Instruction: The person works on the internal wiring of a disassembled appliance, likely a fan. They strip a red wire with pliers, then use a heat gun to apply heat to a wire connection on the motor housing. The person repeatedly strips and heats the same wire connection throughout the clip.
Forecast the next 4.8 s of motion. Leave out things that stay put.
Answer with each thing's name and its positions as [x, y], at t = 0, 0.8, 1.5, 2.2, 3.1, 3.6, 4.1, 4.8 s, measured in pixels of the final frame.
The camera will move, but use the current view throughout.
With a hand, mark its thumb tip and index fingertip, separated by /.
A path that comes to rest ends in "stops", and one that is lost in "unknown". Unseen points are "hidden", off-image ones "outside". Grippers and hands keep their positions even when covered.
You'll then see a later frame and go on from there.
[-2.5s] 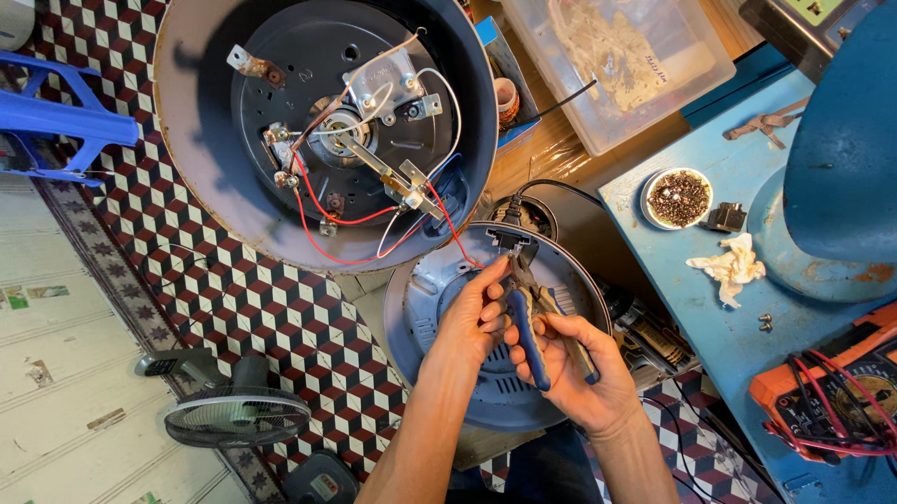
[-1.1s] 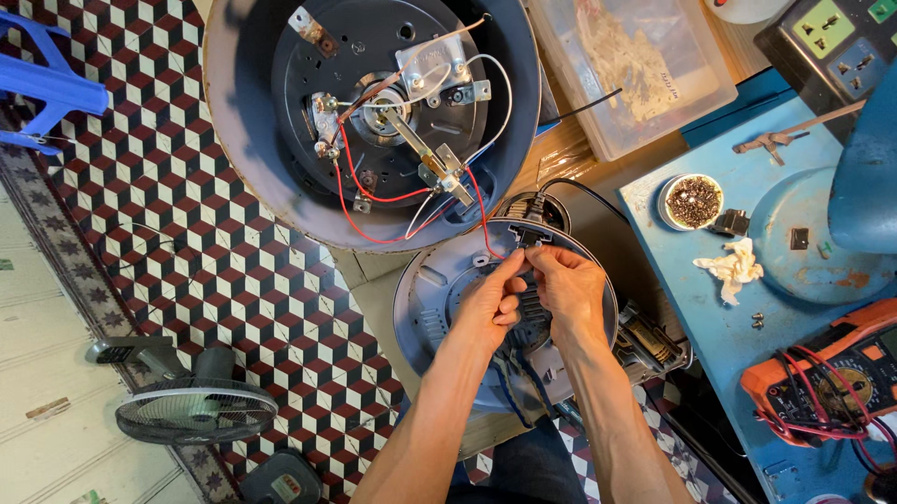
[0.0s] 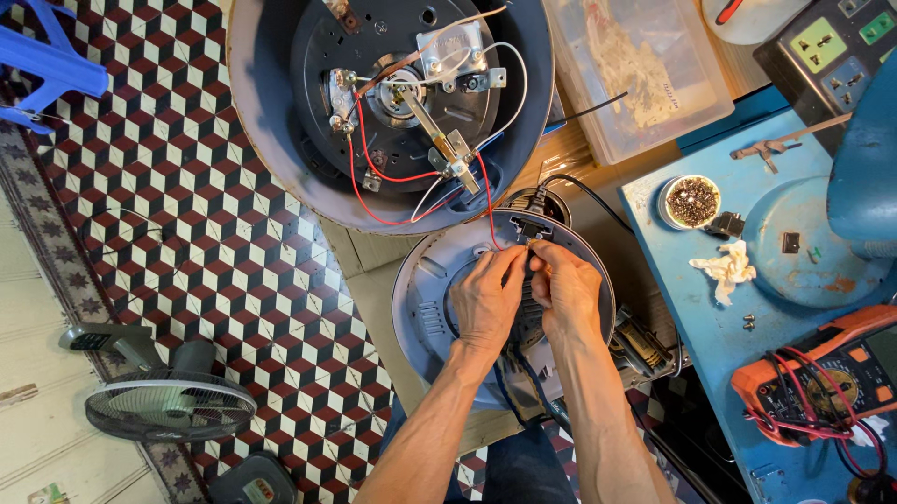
blue-handled pliers: [530, 388] [531, 381] [528, 304] [525, 294] [513, 293] [512, 291] [647, 465] [655, 437]
red wire: [489, 207] [485, 217] [479, 224] [489, 224] [489, 225] [489, 223] [471, 225] [469, 213]
left hand: [519, 260]/[517, 248] [520, 264]/[519, 256] [508, 286]/[512, 258] [516, 285]/[513, 259] [508, 291]/[512, 261] [512, 290]/[514, 263] [515, 277]/[510, 271] [514, 270]/[509, 262]
right hand: [542, 246]/[533, 250] [519, 402]/[542, 369] [517, 313]/[487, 329] [525, 299]/[509, 299] [510, 289]/[499, 293] [510, 286]/[498, 294] [619, 466]/[580, 453] [630, 442]/[606, 443]

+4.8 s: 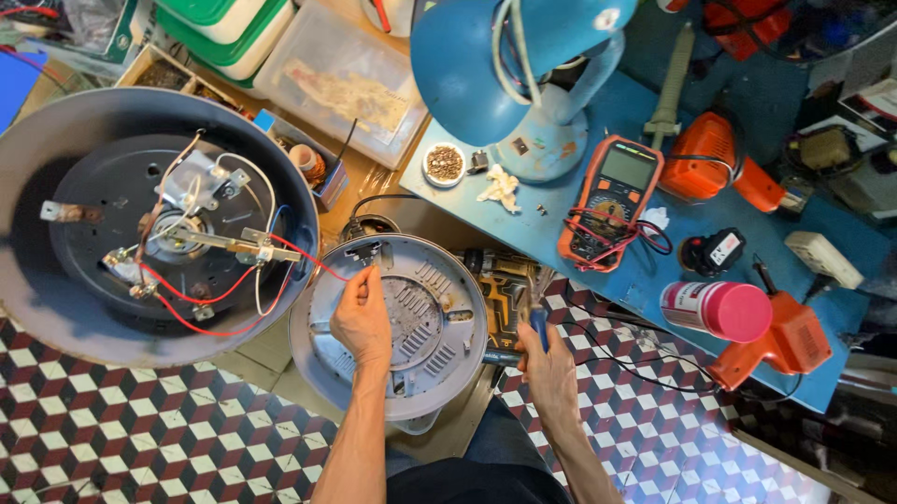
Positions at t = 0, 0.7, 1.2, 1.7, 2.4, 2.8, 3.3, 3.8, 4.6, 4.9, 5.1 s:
blue-handled pliers: [535, 311] [495, 309] [495, 309] [495, 309] [495, 309] [495, 309] [495, 309] hidden hidden hidden hidden
orange soldering gun: [785, 339] [785, 339] [748, 359] [680, 325] [539, 256] [540, 249] [535, 244] [522, 273] [514, 278] [518, 281] [525, 282]
red wire: [308, 258] [298, 271] [315, 249] [324, 240] [320, 243] [316, 250] [317, 250] [312, 252] [308, 270] stops
right hand: [526, 327]/[520, 341] [794, 397]/[787, 403] [732, 316]/[717, 323] unknown

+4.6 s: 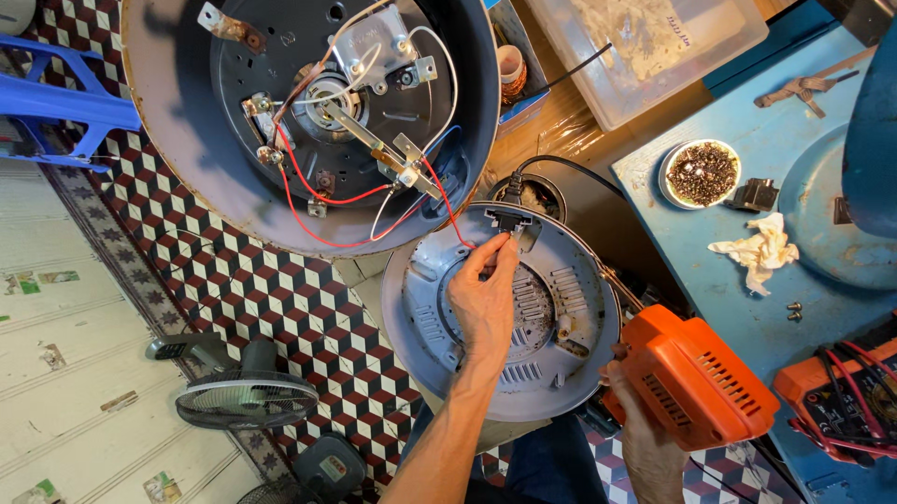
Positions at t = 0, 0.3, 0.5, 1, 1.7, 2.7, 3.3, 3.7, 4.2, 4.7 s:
orange soldering gun: [690, 375] [689, 374] [692, 373] [688, 375] [767, 394] [799, 318] [800, 336] [804, 345] [802, 347] [796, 341]
red wire: [447, 206] [449, 203] [450, 202] [451, 203] [462, 195] [466, 196] [469, 196] stops
right hand: [613, 378]/[624, 355] [614, 380]/[624, 359] [616, 390]/[609, 363] [619, 392]/[612, 365] [661, 370]/[695, 351] [696, 305]/[767, 295] [697, 303]/[707, 298] stops

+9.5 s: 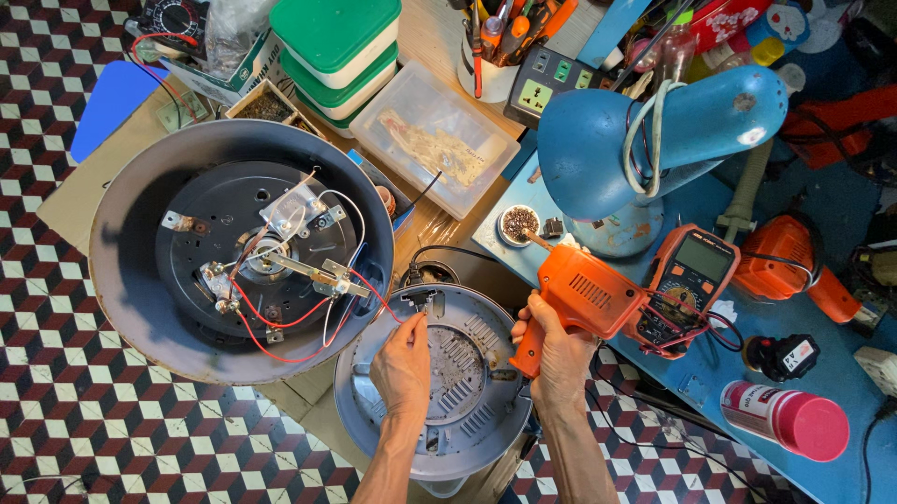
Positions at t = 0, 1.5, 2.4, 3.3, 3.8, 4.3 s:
orange soldering gun: [582, 293] [559, 347] [498, 350] stops
right hand: [534, 299]/[539, 290] [513, 360]/[515, 355] [461, 371]/[467, 365] stops

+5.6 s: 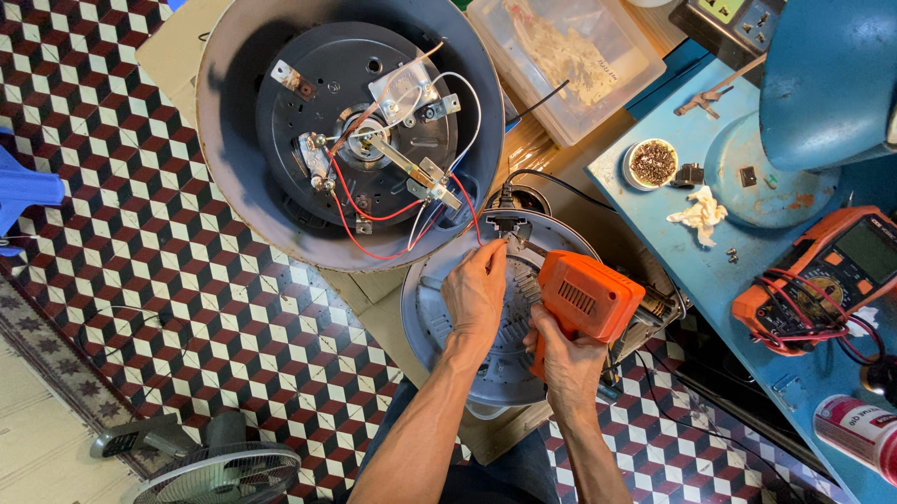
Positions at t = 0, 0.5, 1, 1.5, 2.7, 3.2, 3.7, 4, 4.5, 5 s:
orange soldering gun: [583, 297] [584, 299] [584, 299] [584, 299] [583, 301] [582, 302] [592, 306] [602, 312] [726, 297] [728, 264]
right hand: [537, 312]/[546, 304] [537, 312]/[544, 305] [538, 312]/[544, 306] [537, 312]/[544, 306] [537, 314]/[543, 309] [537, 316]/[542, 311] [545, 319]/[550, 312] [551, 323]/[558, 315] [653, 289]/[660, 282] [662, 260]/[666, 255]

